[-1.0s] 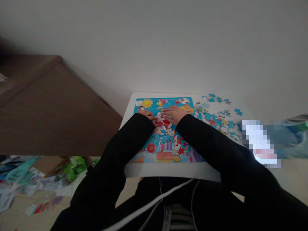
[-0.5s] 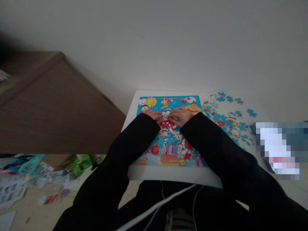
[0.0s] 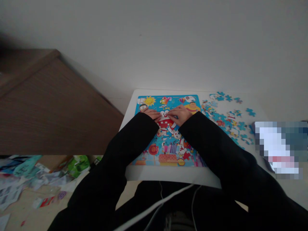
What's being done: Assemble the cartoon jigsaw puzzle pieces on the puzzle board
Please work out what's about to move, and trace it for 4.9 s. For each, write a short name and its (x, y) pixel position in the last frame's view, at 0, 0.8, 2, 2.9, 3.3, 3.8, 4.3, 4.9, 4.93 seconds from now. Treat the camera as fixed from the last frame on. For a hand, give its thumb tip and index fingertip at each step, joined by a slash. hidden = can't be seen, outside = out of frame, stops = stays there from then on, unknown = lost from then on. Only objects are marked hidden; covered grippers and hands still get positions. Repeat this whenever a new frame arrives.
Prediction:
blue and purple puzzle piece: (238, 100) (238, 100) (238, 100) (238, 100) (238, 100) (238, 100) (237, 99) (213, 136) (207, 139)
left hand: (160, 117)/(160, 116) (160, 117)/(161, 113) (158, 118)/(158, 110) (160, 123)/(162, 115) (160, 123)/(162, 115) (159, 123)/(161, 114) (159, 123)/(162, 114) stops
right hand: (169, 115)/(166, 116) (165, 127)/(164, 122) (166, 127)/(167, 121) (184, 132)/(184, 126) (215, 111)/(213, 108) (249, 99)/(246, 98) (235, 101)/(238, 98) (213, 134)/(208, 130) (210, 140)/(205, 137)

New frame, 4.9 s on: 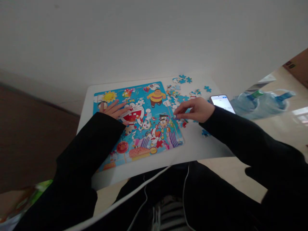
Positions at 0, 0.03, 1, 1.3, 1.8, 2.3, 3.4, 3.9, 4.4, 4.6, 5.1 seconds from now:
blue and purple puzzle piece: (176, 117) (171, 122) (182, 132) (182, 133) (181, 132) (154, 143) (170, 143) (166, 129) (180, 126) stops
purple striped puzzle section: (144, 142) (144, 142) (144, 142) (144, 142) (144, 142) (144, 142) (151, 137) (147, 137) (169, 136) (169, 137) (170, 140)
left hand: (128, 119)/(129, 107) (127, 118)/(128, 107) (143, 158)/(145, 138) (145, 167)/(141, 148) (144, 143)/(143, 135) (145, 142)/(143, 138) (151, 140)/(149, 133) (148, 142)/(146, 135) (170, 143)/(166, 139) (170, 146)/(168, 145) (174, 145)/(171, 137)
right hand: (176, 116)/(173, 114) (175, 122)/(171, 121) (184, 135)/(181, 132) (182, 136)/(181, 133) (184, 135)/(180, 133) (160, 143)/(154, 144) (173, 142)/(167, 144) (171, 128)/(163, 126) (181, 124)/(179, 121) stops

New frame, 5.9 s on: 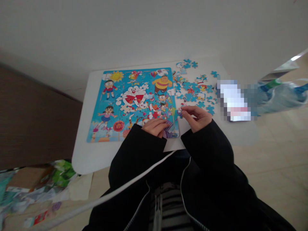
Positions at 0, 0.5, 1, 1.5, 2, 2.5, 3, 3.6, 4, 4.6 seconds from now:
blue and purple puzzle piece: (180, 112) (180, 113) (178, 115) (170, 116) (170, 118) (170, 118) (170, 119) (167, 117) (158, 119) (156, 119)
left hand: (163, 127)/(169, 125) (165, 128)/(169, 128) (169, 136)/(170, 135) (170, 139)/(172, 133) (171, 141)/(171, 133) stops
right hand: (182, 111)/(180, 109) (181, 112)/(180, 109) (181, 112)/(178, 110) (174, 116)/(171, 114) (172, 118)/(168, 116) (172, 118)/(169, 117) (172, 118)/(169, 116) (170, 116)/(165, 116) (162, 118)/(156, 121) (159, 118)/(152, 119)

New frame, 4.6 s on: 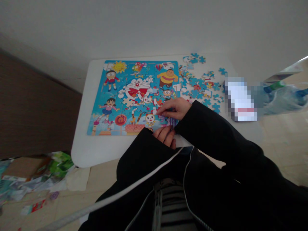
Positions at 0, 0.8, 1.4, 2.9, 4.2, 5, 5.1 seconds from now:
blue and purple puzzle piece: (159, 115) (164, 117) (165, 116) (167, 120) hidden hidden hidden
left hand: (174, 139)/(175, 131) (174, 138)/(176, 130) (174, 139)/(175, 129) (173, 137)/(176, 130) (173, 138)/(176, 129) (175, 145)/(177, 134) (173, 148)/(176, 140)
right hand: (163, 114)/(155, 114) (165, 118)/(161, 116) (165, 117)/(165, 114) (169, 120)/(168, 120) (149, 103)/(141, 89) (151, 101)/(144, 88) (148, 113)/(139, 104)

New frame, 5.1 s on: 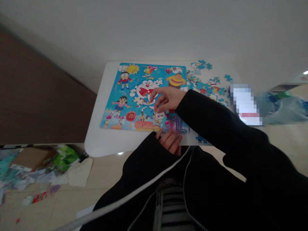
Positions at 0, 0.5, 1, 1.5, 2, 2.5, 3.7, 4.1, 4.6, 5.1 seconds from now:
left hand: (179, 145)/(181, 138) (165, 138)/(162, 127) (160, 131)/(160, 125) (161, 126)/(163, 121) (160, 126)/(158, 117) (161, 122)/(158, 115) (161, 120)/(164, 116) (161, 121)/(165, 116) (161, 121)/(164, 116) (173, 135)/(175, 129)
right hand: (157, 111)/(149, 102) (174, 125)/(172, 124) (178, 127)/(174, 128) (178, 128)/(175, 129) (178, 128)/(175, 129) (179, 128)/(175, 128) (178, 128)/(175, 128) (178, 126)/(173, 122) (176, 123)/(170, 118) (175, 123)/(169, 117)

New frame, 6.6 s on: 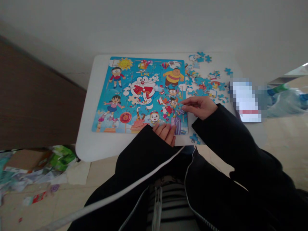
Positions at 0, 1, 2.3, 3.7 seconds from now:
right hand: (180, 108)/(178, 106) (166, 114)/(168, 114) (177, 115)/(180, 114) (179, 113)/(174, 109)

